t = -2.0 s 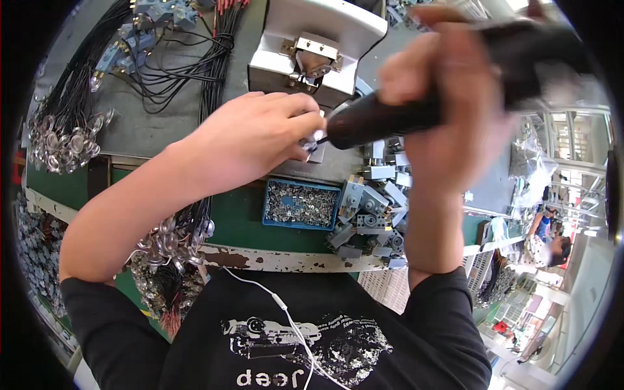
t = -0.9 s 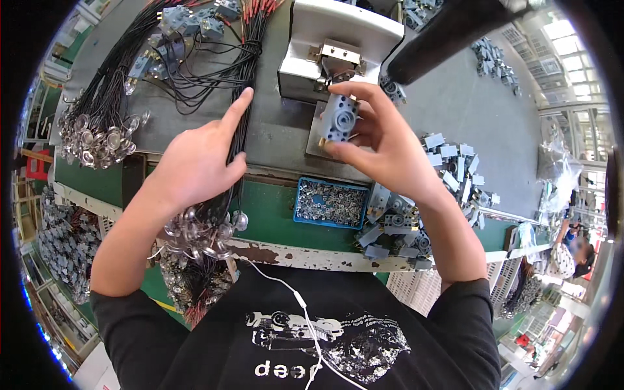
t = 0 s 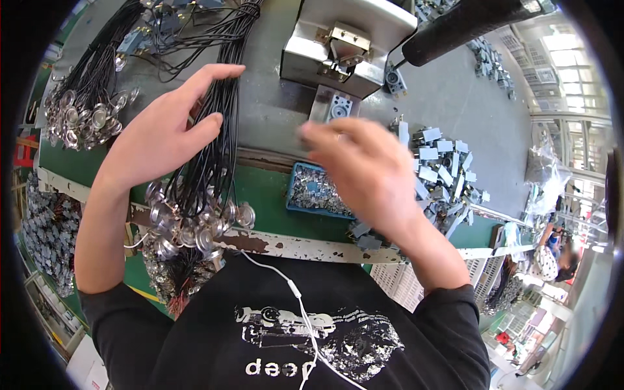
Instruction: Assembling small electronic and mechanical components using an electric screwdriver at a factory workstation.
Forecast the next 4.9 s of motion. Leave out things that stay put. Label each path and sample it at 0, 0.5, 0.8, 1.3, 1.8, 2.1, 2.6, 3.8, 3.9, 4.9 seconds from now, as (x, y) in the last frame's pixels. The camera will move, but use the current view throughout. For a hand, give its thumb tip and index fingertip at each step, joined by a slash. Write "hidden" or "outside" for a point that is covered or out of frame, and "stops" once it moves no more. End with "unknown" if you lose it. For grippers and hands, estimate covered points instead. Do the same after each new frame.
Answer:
black electric screwdriver: (468, 24) (468, 24) (468, 24) (468, 24) (468, 24) (468, 24) (468, 24) (468, 24) (468, 24) (468, 7)
black wire with round metal capsule: hidden (332, 269) (372, 269) (358, 143) (415, 116) (402, 134) (442, 155) (376, 98) (368, 104) (355, 101)
bundle of black wires with metal capsules: (215, 132) (214, 110) (240, 62) stops
left hand: (213, 120)/(235, 72) (209, 149)/(234, 113) (296, 152)/(328, 139) (279, 140)/(302, 141) (309, 130)/(330, 114) (313, 148)/(324, 134) (314, 141)/(332, 136) (314, 126)/(326, 108) (315, 126)/(326, 110) (322, 127)/(319, 112)
right hand: (316, 153)/(308, 115) (329, 207)/(318, 204) (324, 246)/(306, 221) (361, 159)/(339, 124) (369, 128)/(382, 95) (384, 125)/(366, 108) (359, 176)/(354, 134) (372, 135)/(395, 84) (396, 127)/(423, 78) outside

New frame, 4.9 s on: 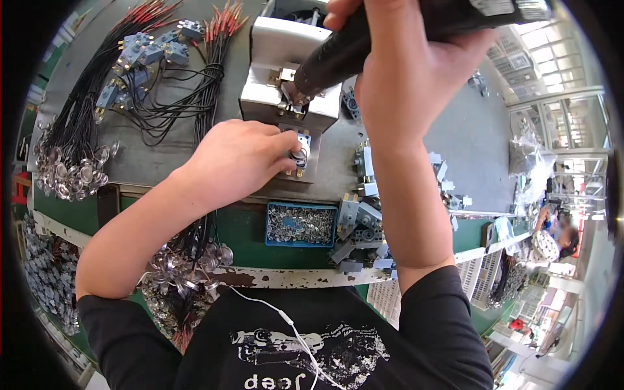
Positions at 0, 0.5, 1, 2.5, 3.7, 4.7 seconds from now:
black electric screwdriver: (409, 27) (349, 15) (407, 59) hidden (390, 30) (440, 104)
blue-gray switch housing: (300, 151) (295, 151) (302, 151) (303, 163) (290, 157) (301, 168)
black wire with round metal capsule: (300, 153) (285, 154) (303, 156) (305, 169) (289, 157) (302, 167)
left hand: (289, 165)/(286, 150) (293, 167)/(288, 151) (285, 166)/(290, 147) (284, 165)/(290, 146) (292, 239)/(295, 233) (292, 166)/(297, 142)
right hand: outside outside (360, 33)/(450, 13) unknown

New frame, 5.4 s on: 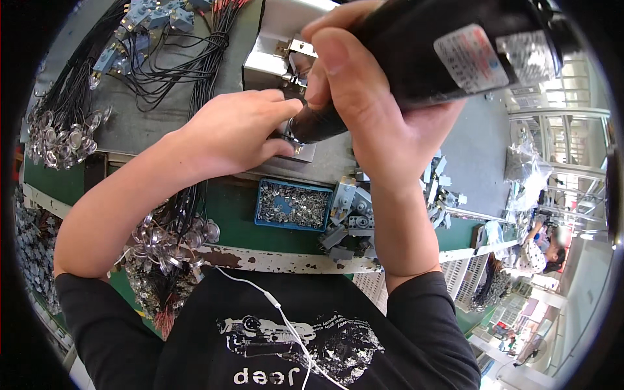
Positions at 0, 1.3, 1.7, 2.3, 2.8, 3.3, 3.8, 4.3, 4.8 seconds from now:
black electric screwdriver: (429, 58) (462, 87) (430, 38) stops
blue-gray switch housing: (292, 136) (307, 140) hidden hidden hidden hidden hidden hidden hidden
blue-gray switch housing: hidden (371, 145) (363, 142) (334, 135) (299, 128) stops
black wire with round metal capsule: (291, 134) (306, 143) hidden hidden hidden hidden hidden hidden hidden
black wire with round metal capsule: hidden hidden hidden (213, 229) (223, 226) (232, 229) (328, 154) (331, 150) (346, 155)
left hand: (286, 145)/(285, 116) (280, 158)/(298, 133) outside (200, 198)/(200, 184) (204, 194)/(206, 185) (199, 193)/(201, 185) (238, 81)/(245, 79) (229, 148)/(250, 145) (260, 143)/(279, 131)
right hand: (299, 59)/(315, 39) outside (357, 149)/(365, 123) (298, 133)/(290, 99) (304, 168)/(299, 124) (253, 251)/(244, 232) (281, 221)/(328, 113) (328, 172)/(317, 148) (328, 168)/(322, 135)

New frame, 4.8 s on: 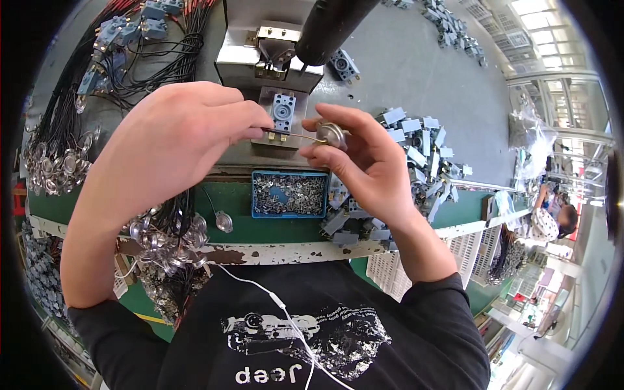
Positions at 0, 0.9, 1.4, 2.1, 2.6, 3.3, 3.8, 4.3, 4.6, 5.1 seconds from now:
black electric screwdriver: (333, 24) (333, 24) (333, 24) (333, 24) (333, 24) (333, 24) (333, 24) (373, 27) (400, 18) outside
black wire with round metal capsule: (331, 137) (315, 137) (301, 152) (310, 162) (285, 171) (284, 171) (281, 111) (283, 118) stops
left hand: (239, 138)/(256, 123) (245, 136)/(247, 120) (252, 150)/(254, 140) (248, 158)/(269, 149) (250, 183)/(268, 188) (259, 190)/(270, 172) (264, 130)/(274, 106) (272, 130)/(268, 119) (271, 131)/(267, 116) (278, 135)/(269, 116)
right hand: (315, 154)/(305, 120) (308, 154)/(300, 107) (308, 132)/(288, 136) (310, 177)/(293, 142) (290, 168)/(267, 154) (294, 170)/(247, 109) (333, 132)/(326, 93) outside outside unknown

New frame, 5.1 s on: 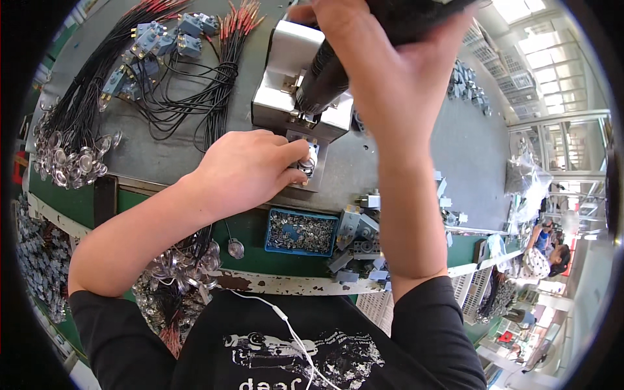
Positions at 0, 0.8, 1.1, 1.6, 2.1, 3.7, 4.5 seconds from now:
black electric screwdriver: (356, 39) (325, 50) (329, 67) (411, 83) (415, 77) (395, 109) (334, 74)
left hand: (302, 178)/(295, 159) (299, 176)/(295, 158) (301, 177)/(299, 157) (297, 175)/(296, 157) (297, 176)/(289, 159) (303, 181)/(311, 164) (304, 246)/(305, 240)
right hand: outside outside outside (379, 39)/(492, 16) (360, 32)/(441, 19) (391, 81)/(448, 52) outside

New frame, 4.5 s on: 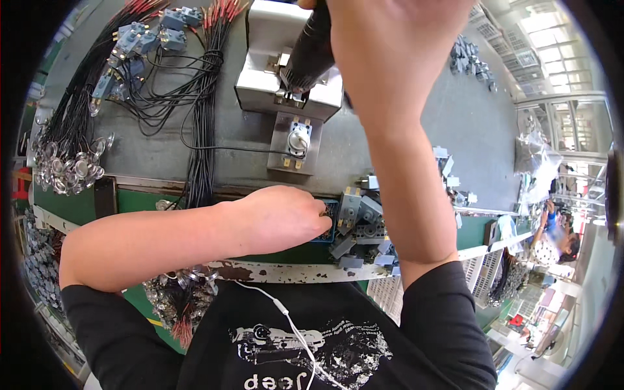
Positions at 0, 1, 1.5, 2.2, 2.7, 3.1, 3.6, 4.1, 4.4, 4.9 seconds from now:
black electric screwdriver: (314, 49) (463, 97) (453, 99) (428, 59) (429, 79) (422, 68) (432, 84) (423, 53) stops
blue-gray switch housing: (298, 140) (297, 147) (296, 148) (296, 147) (300, 149) (296, 148) (291, 151) (288, 140) (286, 140) (274, 136)
black wire with round metal capsule: (297, 141) (297, 148) (296, 148) (295, 145) (300, 146) (295, 146) (291, 150) (273, 145) (273, 146) (259, 130)
left hand: (302, 233)/(304, 227) (293, 158)/(290, 139) (291, 160)/(291, 134) (292, 159)/(294, 129) (297, 157)/(301, 125) (290, 161)/(295, 127) (284, 171)/(297, 145) (263, 173)/(289, 135) (263, 169)/(287, 133) (256, 166)/(273, 105)
right hand: outside (385, 31)/(403, 25) (394, 56)/(394, 48) (301, 58)/(315, 36) (315, 69)/(318, 53) (287, 75)/(302, 48) (445, 9)/outside (285, 172)/(290, 111) (283, 171)/(286, 111) (279, 169)/(281, 118)

